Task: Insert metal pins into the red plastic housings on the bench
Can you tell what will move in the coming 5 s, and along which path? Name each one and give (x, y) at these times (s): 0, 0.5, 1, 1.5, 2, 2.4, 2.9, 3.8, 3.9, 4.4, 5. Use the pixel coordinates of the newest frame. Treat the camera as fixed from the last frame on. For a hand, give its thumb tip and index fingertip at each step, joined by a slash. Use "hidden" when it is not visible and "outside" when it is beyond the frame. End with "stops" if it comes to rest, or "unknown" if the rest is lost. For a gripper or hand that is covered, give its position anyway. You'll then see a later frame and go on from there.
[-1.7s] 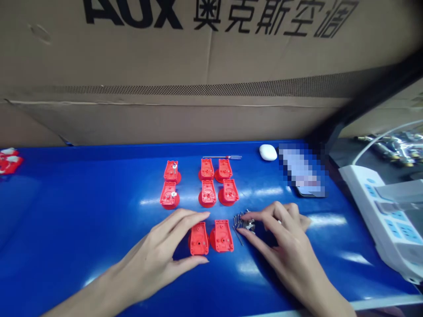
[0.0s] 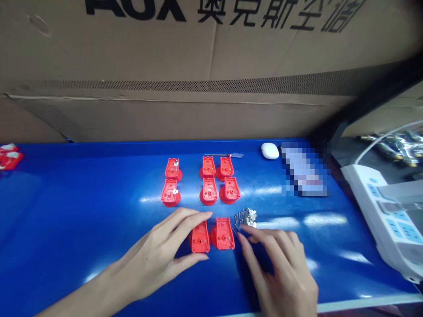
red plastic housing: (223, 234) (223, 234) (223, 234) (223, 234) (223, 234) (223, 234) (229, 241) (231, 244) (231, 245) (231, 244) (222, 238)
left hand: (201, 253)/(212, 217) (201, 254)/(211, 217) (208, 278)/(218, 251) (192, 248)/(205, 250) (203, 240)/(205, 244) (219, 249)/(217, 214) (217, 244)/(224, 235) (226, 247)/(223, 244) (226, 248)/(224, 245) (224, 247)/(225, 238) (214, 272)/(232, 216)
right hand: (247, 242)/(242, 229) (246, 248)/(244, 245) unknown

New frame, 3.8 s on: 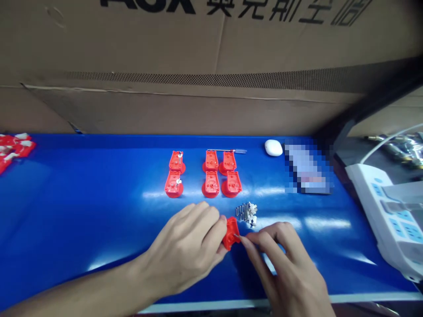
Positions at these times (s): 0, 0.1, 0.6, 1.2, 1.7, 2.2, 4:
red plastic housing: (231, 232) (231, 233) (231, 232) (223, 224) stops
thin metal pin: (237, 237) (238, 237) (236, 234) (231, 227) stops
left hand: (225, 234)/(223, 232) (226, 235)/(223, 233) (223, 235)/(225, 226) (213, 255)/(233, 203) (196, 293)/(234, 202) (204, 243)/(215, 207) (199, 219)/(206, 205)
right hand: (250, 246)/(245, 248) (249, 245)/(245, 251) (247, 243)/(246, 255) (253, 251)/(249, 239) (217, 245)/(209, 242) (237, 265)/(232, 265) (232, 262)/(227, 261)

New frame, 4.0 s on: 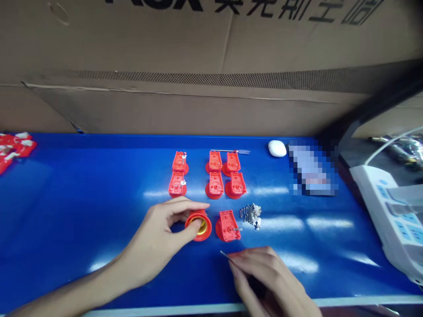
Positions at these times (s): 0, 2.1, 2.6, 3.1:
red plastic housing: (198, 225) hidden (219, 280) (218, 285)
thin metal pin: (225, 254) (236, 270) (234, 271) (234, 276)
right hand: (239, 264)/(233, 264) (248, 272)/(242, 273) (247, 270)/(239, 272) (244, 275)/(236, 277)

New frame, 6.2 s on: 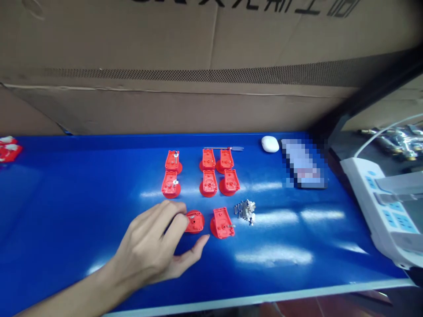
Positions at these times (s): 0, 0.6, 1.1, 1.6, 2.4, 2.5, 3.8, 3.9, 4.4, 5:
red plastic housing: (222, 223) (222, 223) (222, 223) (216, 224) (216, 228) stops
thin metal pin: (231, 226) (231, 226) (231, 226) (225, 227) (224, 232) (224, 230) (224, 230) (224, 231) (226, 234) (226, 234)
thin metal pin: hidden (201, 221) (197, 223) (198, 228) (196, 230) (196, 229) (197, 234) stops
left hand: (197, 233)/(185, 233) (200, 233)/(201, 214) (196, 230)/(203, 204) (199, 237)/(209, 203) (198, 239)/(208, 195) (198, 239)/(208, 195) (200, 243)/(210, 200) (200, 246)/(212, 200) stops

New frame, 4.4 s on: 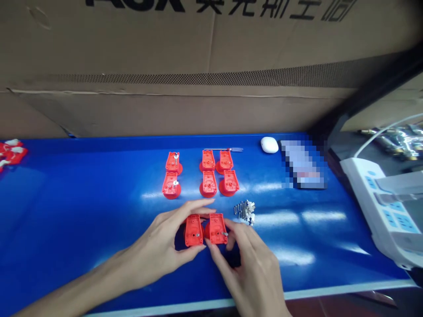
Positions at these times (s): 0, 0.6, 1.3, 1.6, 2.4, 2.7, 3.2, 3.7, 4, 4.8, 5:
white plastic plunger with spring: hidden hidden (253, 223) (253, 222) (262, 230) (265, 232) stops
white plastic plunger: hidden hidden hidden hidden (246, 228) (246, 228) (248, 225) (255, 215) (253, 212) stops
right hand: (216, 241)/(220, 224) (251, 220)/(247, 208) (259, 229)/(255, 219) (260, 227)/(254, 217) (266, 236)/(263, 231) (268, 235)/(267, 234) (255, 236)/(246, 231) (263, 220)/(257, 217) (260, 219)/(258, 217) (270, 239)/(267, 232) (269, 241)/(264, 236)

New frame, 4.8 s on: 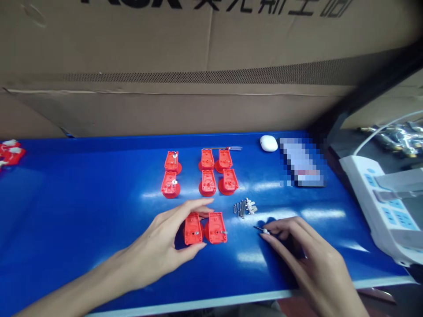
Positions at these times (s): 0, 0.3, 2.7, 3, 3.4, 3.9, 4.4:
white plastic plunger with spring: (264, 231) (263, 233) hidden (224, 272) (226, 267) (228, 231) (228, 231)
left hand: (201, 243)/(212, 201) (200, 243)/(212, 202) (210, 271)/(213, 277) (210, 273)/(214, 277) (210, 272)/(214, 272) (200, 239)/(204, 236) (199, 237)/(204, 235)

